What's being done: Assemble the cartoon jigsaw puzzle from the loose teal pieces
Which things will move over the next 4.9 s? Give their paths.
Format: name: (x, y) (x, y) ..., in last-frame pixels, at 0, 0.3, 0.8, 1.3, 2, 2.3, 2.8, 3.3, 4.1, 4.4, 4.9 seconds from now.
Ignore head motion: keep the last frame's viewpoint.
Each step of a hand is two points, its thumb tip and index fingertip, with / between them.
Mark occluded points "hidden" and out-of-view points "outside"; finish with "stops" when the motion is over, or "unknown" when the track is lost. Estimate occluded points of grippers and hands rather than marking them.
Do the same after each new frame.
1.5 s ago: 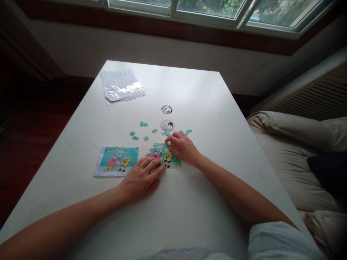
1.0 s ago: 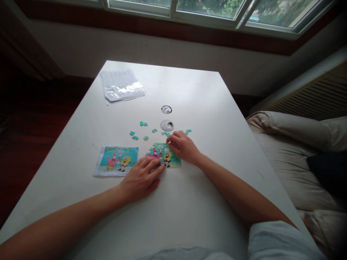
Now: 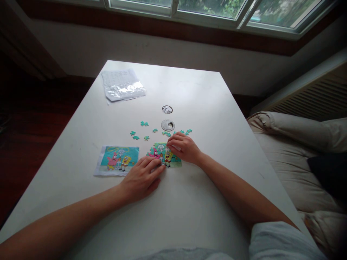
teal jigsaw piece: hidden hidden hidden hidden (168, 143) (173, 139) (177, 139) hidden hidden hidden hidden
teal jigsaw piece: (164, 133) (164, 133) (164, 133) (164, 133) (164, 133) (164, 133) (164, 133) (164, 133) (166, 139) stops
right hand: (169, 148)/(166, 149) (170, 147)/(167, 149) (170, 147)/(167, 148) (169, 147)/(167, 148) (167, 147)/(166, 144) (174, 139)/(174, 139) (178, 140)/(177, 141) (171, 140)/(170, 137) (170, 140)/(168, 139) (168, 141)/(168, 140) (171, 141)/(169, 142)

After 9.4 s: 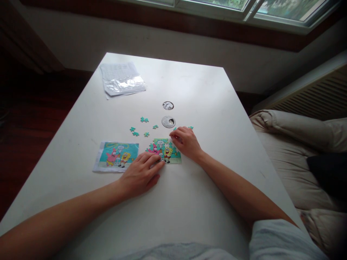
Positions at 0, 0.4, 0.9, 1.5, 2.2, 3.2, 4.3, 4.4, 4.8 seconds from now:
right hand: (173, 137)/(171, 138) (173, 137)/(171, 138) (172, 137)/(170, 139) (172, 137)/(170, 139) (172, 137)/(170, 139) (180, 130)/(178, 131) (198, 120)/(194, 120) (196, 121)/(193, 120) (177, 135)/(176, 134)

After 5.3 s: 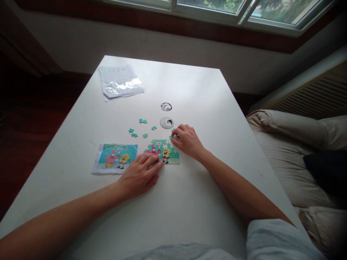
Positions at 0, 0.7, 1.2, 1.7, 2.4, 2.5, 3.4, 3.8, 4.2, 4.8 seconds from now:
teal jigsaw piece: (172, 136) (172, 137) (174, 137) (169, 141) (168, 145) stops
right hand: (173, 138)/(173, 136) (173, 138)/(171, 137) (174, 139)/(173, 136) (171, 141)/(169, 141) (168, 145)/(170, 146) (167, 145)/(170, 146) (168, 149)/(166, 151) (167, 149)/(167, 151) (170, 143)/(169, 146) (170, 141)/(169, 144)

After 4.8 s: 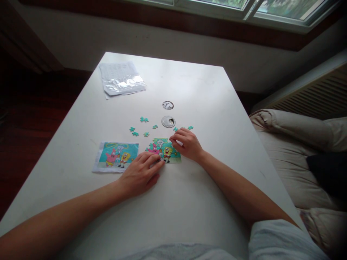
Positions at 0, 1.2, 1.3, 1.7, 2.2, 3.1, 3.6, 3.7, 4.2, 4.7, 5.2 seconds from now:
right hand: (172, 141)/(170, 143) (173, 137)/(172, 141) (174, 137)/(172, 140) (180, 130)/(178, 133) (192, 122)/(189, 122) (184, 138)/(183, 138) (176, 137)/(179, 139) (176, 137)/(180, 140) (167, 137)/(165, 139) (147, 134)/(144, 133) (153, 132)/(152, 132)

